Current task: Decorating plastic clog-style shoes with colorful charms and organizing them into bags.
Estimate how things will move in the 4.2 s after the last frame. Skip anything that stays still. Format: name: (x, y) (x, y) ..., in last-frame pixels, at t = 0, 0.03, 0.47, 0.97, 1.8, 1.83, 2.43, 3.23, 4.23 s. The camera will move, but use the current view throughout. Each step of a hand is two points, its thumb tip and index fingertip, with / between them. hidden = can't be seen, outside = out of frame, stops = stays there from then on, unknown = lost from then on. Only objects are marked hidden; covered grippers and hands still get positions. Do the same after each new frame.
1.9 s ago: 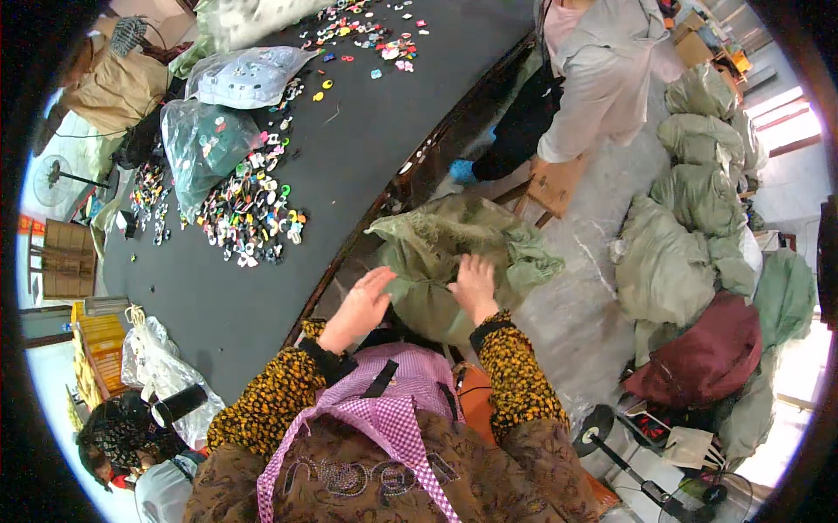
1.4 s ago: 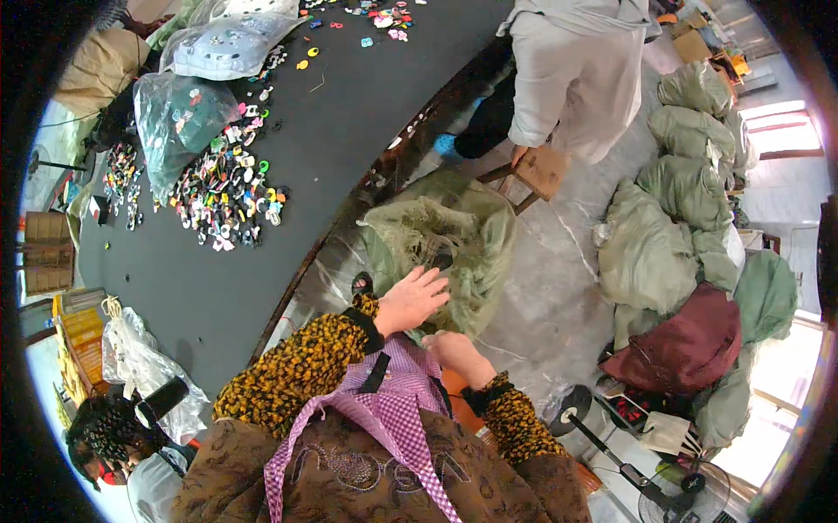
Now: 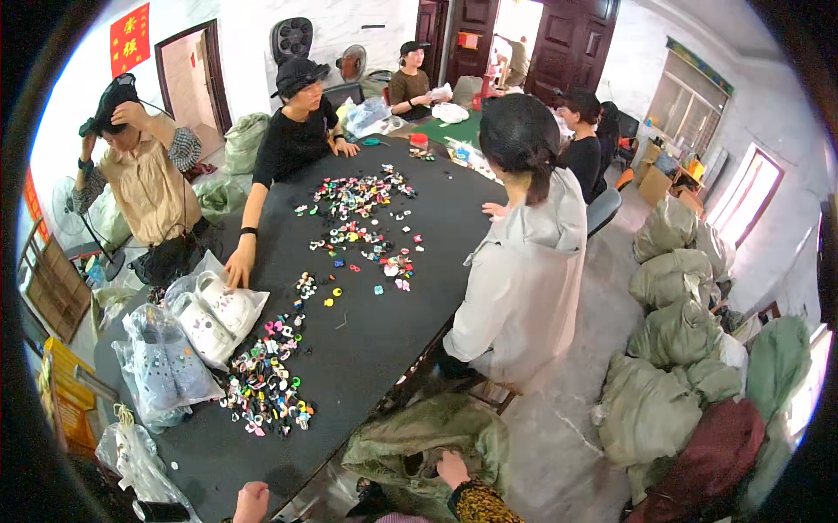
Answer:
green woven sack: (426, 451) (426, 451) (432, 457) (423, 460) (432, 445) (432, 446) (428, 440) (428, 436) (335, 452)
left hand: (263, 490)/(265, 485) (264, 488)/(265, 484) (273, 480)/(268, 468) (262, 483)/(253, 465) (262, 487)/(253, 465) (262, 486)/(253, 464) (278, 488)/(263, 466) (295, 490)/(273, 469) (241, 492)/(231, 480)
right hand: (440, 459)/(446, 448) (442, 459)/(448, 447) (494, 478)/(508, 473) (486, 477)/(489, 483) (515, 469)/(509, 474) (521, 470)/(513, 475) (471, 445)/(468, 436) (451, 428)/(448, 429) (331, 432)/(342, 405)

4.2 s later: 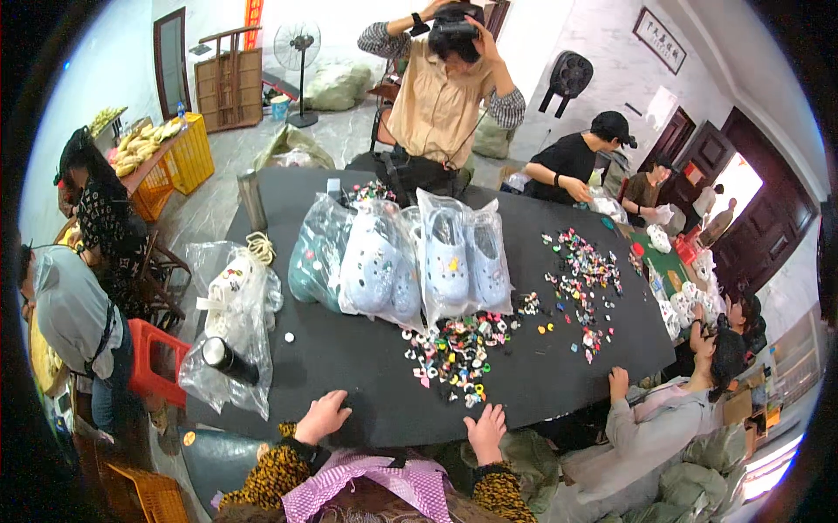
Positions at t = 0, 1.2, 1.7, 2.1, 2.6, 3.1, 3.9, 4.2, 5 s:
light blue clog with yellow charm: (446, 264) (446, 264) (449, 261) (449, 271) (407, 326) (373, 353) stops
light blue clog with teal and white charms: (487, 264) (487, 264) (485, 260) (479, 302) (401, 373) (355, 392) stops
clear plastic bag: (465, 258) (465, 258) (463, 259) (464, 278) (408, 348) (374, 372) (375, 375) (373, 373) (367, 373)
left hand: (349, 411)/(345, 394) (339, 407)/(337, 397) (342, 403)/(338, 395) (383, 370)/(380, 355) (353, 387)/(362, 365) (304, 378)/(304, 367) (311, 378)/(310, 374) (310, 381)/(310, 379) (306, 381)/(307, 385)
right hand: (466, 418)/(492, 406) (480, 296)/(487, 273) (474, 273)/(480, 260) (482, 266)/(484, 267) (429, 328)/(431, 331) (379, 376)/(375, 374) (432, 396)/(432, 388) (415, 386)/(424, 374) (406, 399)/(408, 387)

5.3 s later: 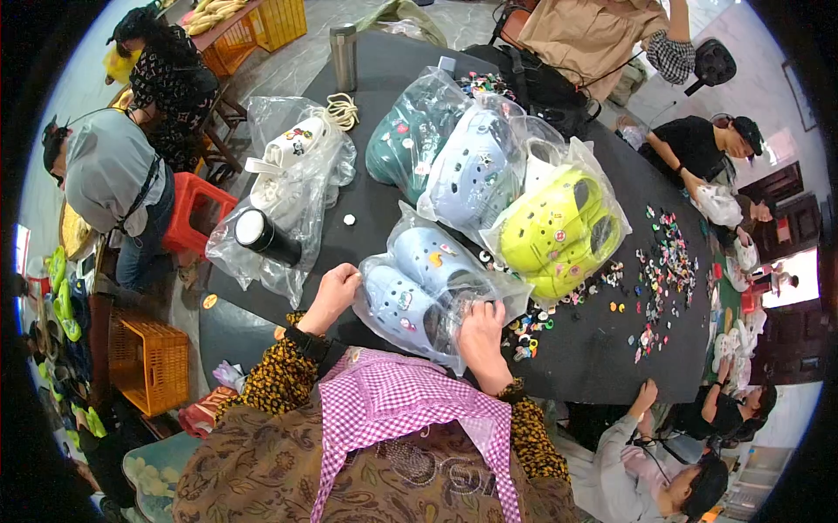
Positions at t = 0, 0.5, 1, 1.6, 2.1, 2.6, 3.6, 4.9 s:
light blue clog with yellow charm: (441, 264) (474, 267) (486, 294) (479, 299) (509, 306) (515, 302) (556, 337) (451, 307)
light blue clog with teal and white charms: (403, 307) (442, 315) (459, 340) (453, 350) (479, 354) (476, 349) (504, 358) (410, 267)
clear plastic bag: (427, 288) (430, 286) (447, 302) (452, 311) (426, 306) (427, 300) (403, 285) (353, 266)
left hand: (358, 276)/(358, 279) (350, 264)/(353, 270) (372, 260)/(370, 251) (426, 252)/(419, 257) (383, 235)/(366, 247) (403, 274)/(395, 236) (363, 280)/(373, 270) (395, 297)/(401, 264)
right hand: (462, 321)/(465, 305) (491, 323)/(495, 313) (510, 351)/(513, 341) (518, 359)/(516, 349) (530, 362)/(535, 350) (527, 361)/(537, 348) (534, 392)/(548, 386) (407, 340)/(409, 322)

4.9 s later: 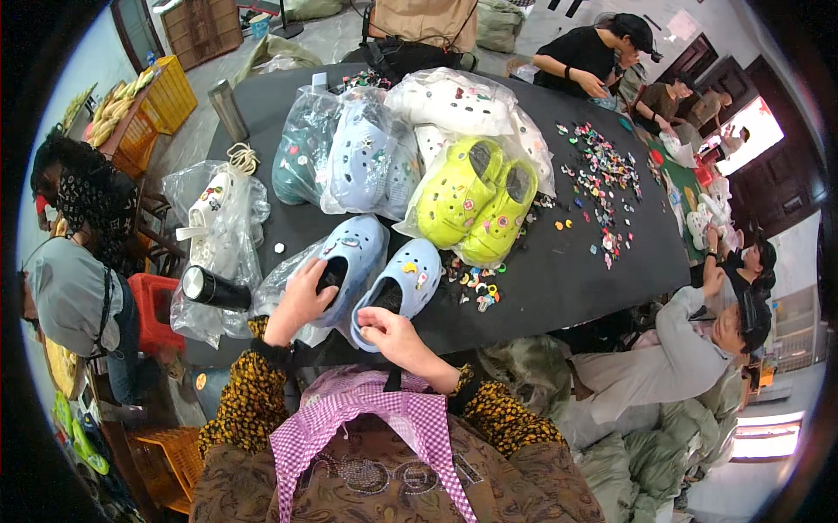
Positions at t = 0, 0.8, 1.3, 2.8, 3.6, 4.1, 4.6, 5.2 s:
light blue clog with yellow charm: (399, 288) (396, 291) (383, 304) (378, 310) stops
light blue clog with teal and white charms: (344, 265) (352, 255) (349, 252) (358, 244) stops
bagged pair of lime green clogs: (474, 199) (471, 199) (507, 220) (539, 197) stops
left hand: (339, 296)/(333, 265) (365, 298)/(354, 286) (354, 297)/(349, 292) (277, 241)/(270, 241) (374, 234)/(369, 221) (364, 252)/(360, 240) (350, 277)/(347, 269) (352, 292)/(349, 297)
right hand: (363, 329)/(360, 314) (479, 210)/(490, 192) (531, 216)/(535, 210) (474, 313)/(473, 310) (462, 293)/(463, 287) (443, 277)/(442, 266) (445, 274)/(447, 268) (433, 283)/(432, 276)

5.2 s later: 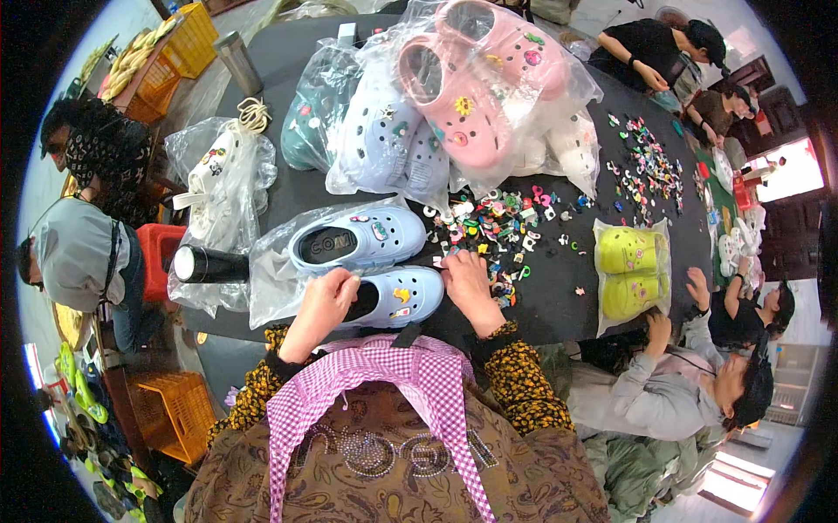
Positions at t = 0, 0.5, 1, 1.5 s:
left hand: (354, 282)/(352, 284) (382, 296)/(379, 297) (387, 298)/(386, 297) (383, 293)/(388, 291)
right hand: (447, 273)/(447, 265) (463, 263)/(463, 259) (453, 257)/(452, 251) (456, 252)/(455, 252)

